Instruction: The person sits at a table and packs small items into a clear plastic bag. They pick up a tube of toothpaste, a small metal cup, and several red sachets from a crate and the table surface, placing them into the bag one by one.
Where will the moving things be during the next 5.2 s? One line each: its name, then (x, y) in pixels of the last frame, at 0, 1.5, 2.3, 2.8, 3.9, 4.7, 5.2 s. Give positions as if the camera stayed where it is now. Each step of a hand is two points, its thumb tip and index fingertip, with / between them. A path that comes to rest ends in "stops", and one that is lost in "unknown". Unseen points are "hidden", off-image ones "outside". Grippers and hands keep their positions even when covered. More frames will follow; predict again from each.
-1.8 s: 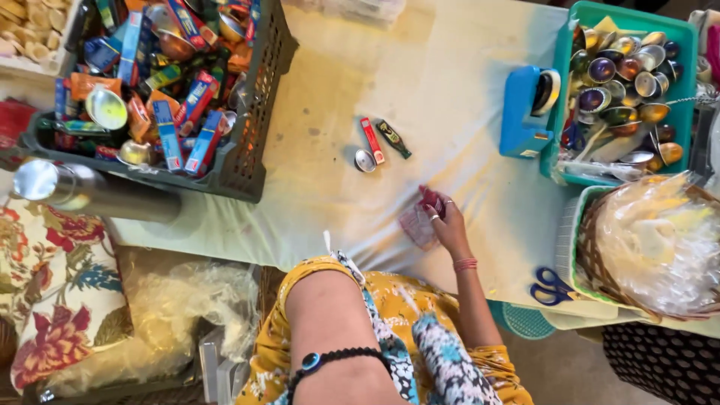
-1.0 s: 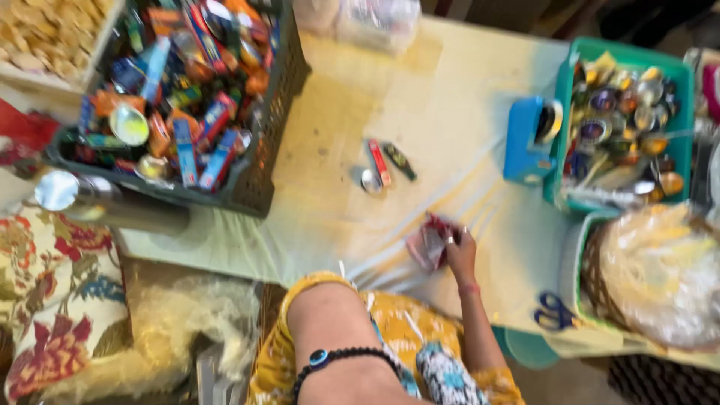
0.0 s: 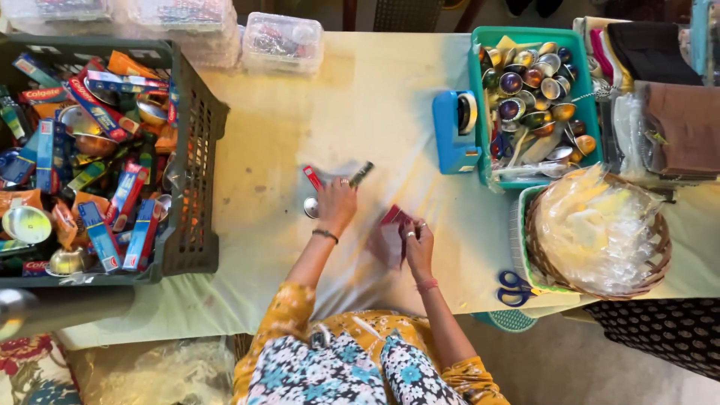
red patterned cloth: (390, 235) (365, 218) (404, 206) (387, 192) (373, 166) (395, 165) (395, 173)
small dark green bottle: (359, 175) (364, 221) (397, 229) (387, 198) (368, 203) (388, 201) (394, 165)
left hand: (357, 189)/(347, 187) (371, 240)/(368, 227) (402, 247)/(383, 216) (379, 221)/(360, 194) (370, 218)/(332, 178) (392, 228)/(358, 188) (383, 233)/(361, 195)
right hand: (409, 222)/(404, 224) (370, 228)/(372, 223) (411, 204)/(397, 194) (395, 197)/(384, 192) (378, 171)/(357, 168) (401, 169)/(382, 166) (404, 179)/(389, 172)

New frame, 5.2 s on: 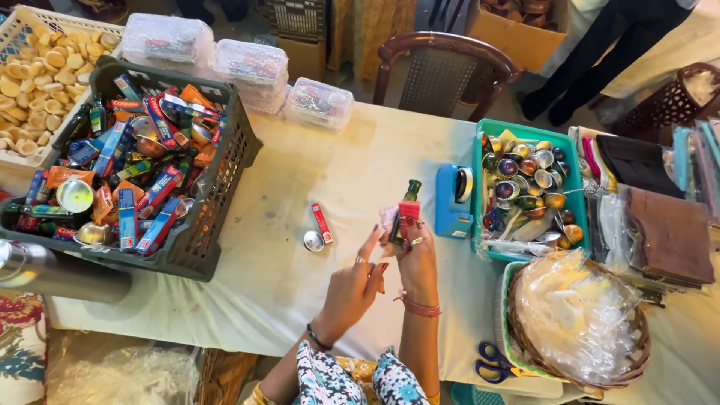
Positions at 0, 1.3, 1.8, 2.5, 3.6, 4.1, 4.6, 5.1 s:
red patterned cloth: (405, 215) (379, 213) (394, 210) (381, 225) (402, 202) (402, 199) (414, 205) (394, 203)
small dark green bottle: (405, 207) (374, 181) (386, 191) (369, 197) (396, 226) (391, 213) (392, 245) (382, 226)
left hand: (384, 265)/(371, 227) (389, 176)/(384, 173) (390, 186)/(398, 191) (365, 186)/(375, 189) (392, 223)/(393, 207) (385, 228)/(379, 213) (394, 243)/(394, 258) (381, 236)/(372, 220)
right hand: (412, 222)/(400, 214) (379, 211)/(370, 216) (405, 207)/(381, 212) (386, 210)/(369, 222) (403, 210)/(393, 212) (424, 203)/(407, 188) (420, 207)/(412, 212) (401, 206)/(409, 190)

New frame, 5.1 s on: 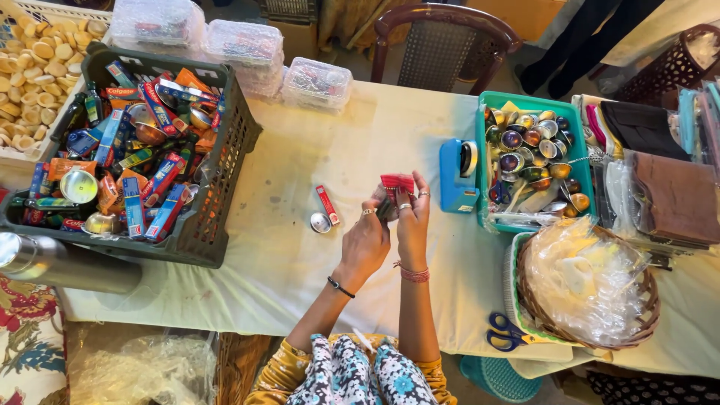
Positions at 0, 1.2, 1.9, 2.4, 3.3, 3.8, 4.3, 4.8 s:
red patterned cloth: (397, 186) (393, 184) (386, 193) (376, 184) (399, 189) (416, 190) (430, 198) (411, 193)
small dark green bottle: (386, 209) (370, 223) (356, 213) (363, 192) (386, 213) (395, 214) (398, 216) (394, 220)
left hand: (385, 219)/(376, 204) (388, 214)/(372, 215) (378, 207)/(365, 216) (375, 211)/(373, 211) (394, 216)/(394, 223) (403, 222)/(398, 232) (401, 227)/(391, 233) (400, 230)/(385, 233)
right hand: (404, 188)/(412, 172) (420, 191)/(397, 173) (403, 190)/(400, 192) (408, 191)/(397, 199) (405, 191)/(401, 184) (428, 186)/(413, 188) (448, 190)/(433, 193) (422, 185)/(412, 186)

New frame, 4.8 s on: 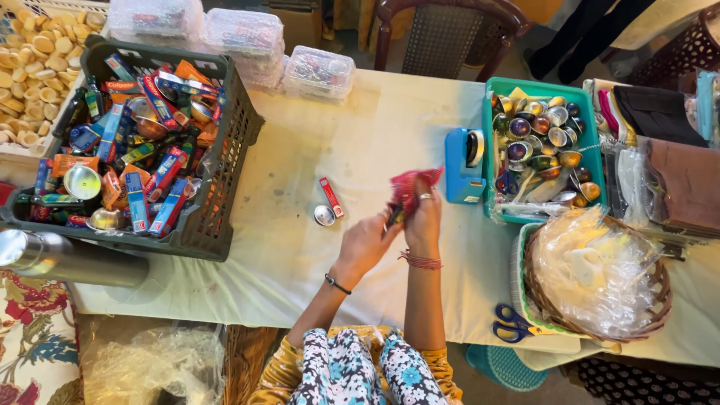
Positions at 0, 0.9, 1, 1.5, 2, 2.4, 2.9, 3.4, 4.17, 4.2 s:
red patterned cloth: (412, 187) (402, 184) (419, 191) (427, 200) (403, 203) (408, 207) (412, 197) (426, 203) (413, 199) (408, 199)
small dark green bottle: (395, 215) (405, 188) (400, 211) (419, 215) (400, 175) (391, 195) (378, 191) (308, 187) (269, 230) (269, 230)
left hand: (400, 224)/(385, 228) (401, 216)/(389, 223) (407, 227)/(392, 228) (417, 227)/(415, 240) (402, 226)/(381, 177) (396, 205)/(397, 190) (377, 196)/(374, 185) (302, 179)/(303, 170) (327, 231)/(306, 199) (332, 232)/(311, 198)
right hand: (423, 179)/(414, 180) (406, 186)/(412, 167) (434, 176)/(435, 165) (459, 180)/(428, 176) (417, 186)/(397, 191) (422, 181)/(406, 190) (437, 176)/(424, 173) (458, 188)/(449, 176) (432, 199)/(433, 186) (428, 197)/(428, 183)

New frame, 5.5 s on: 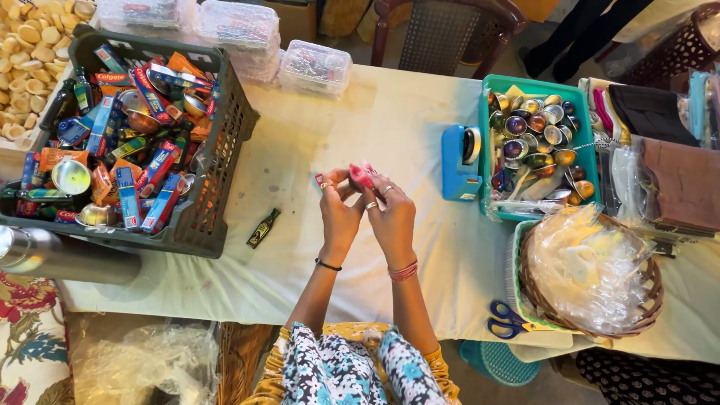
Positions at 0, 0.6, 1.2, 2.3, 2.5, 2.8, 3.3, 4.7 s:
red patterned cloth: (362, 177) (374, 169) (352, 181) (372, 178) (384, 175) (372, 182) (380, 174) (379, 191)
small metal cup: (358, 185) (370, 183) (348, 191) (364, 181) (368, 189) (370, 187) (372, 185) (367, 197)
left hand: (371, 190)/(346, 169) (379, 195)/(367, 169) (337, 173)/(361, 183) (362, 184)/(365, 165) (376, 203)/(375, 181) (365, 199)/(363, 176) (377, 201)/(374, 177) (383, 208)/(374, 178)
right hand: (366, 188)/(368, 173) (379, 182)/(378, 166) (357, 205)/(357, 174) (370, 211)/(375, 178) (375, 202)/(380, 168) (367, 216)/(369, 179) (383, 197)/(385, 170) (390, 206)/(388, 196)

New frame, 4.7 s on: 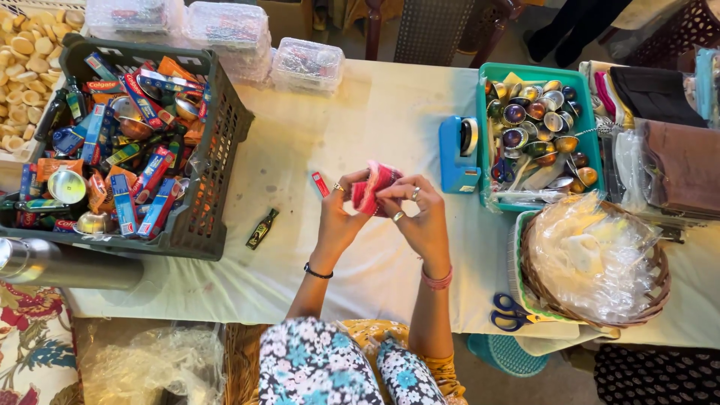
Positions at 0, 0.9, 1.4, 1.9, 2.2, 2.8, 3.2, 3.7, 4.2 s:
red patterned cloth: (374, 187) (378, 180) (392, 187) (389, 200) (386, 198) (383, 212) (389, 199) (380, 189) (380, 190)
small metal cup: (361, 194) (381, 197) (384, 194) (378, 188) (379, 196) (371, 187) (377, 189) (372, 197) (364, 185)
left hand: (380, 204)/(369, 174) (387, 209)/(376, 184) (388, 211)/(378, 183) (380, 205)/(370, 178) (384, 214)/(375, 190) (378, 207)/(365, 184) (382, 207)/(367, 184) (376, 215)/(366, 188) (375, 200)/(356, 177)
right hand: (385, 202)/(383, 192) (388, 188)/(386, 181) (399, 179)/(399, 176) (397, 183)/(397, 182) (390, 181)/(392, 178) (387, 195)/(389, 190) (397, 183)/(396, 181) (387, 185)/(386, 179) (386, 182)/(384, 177)

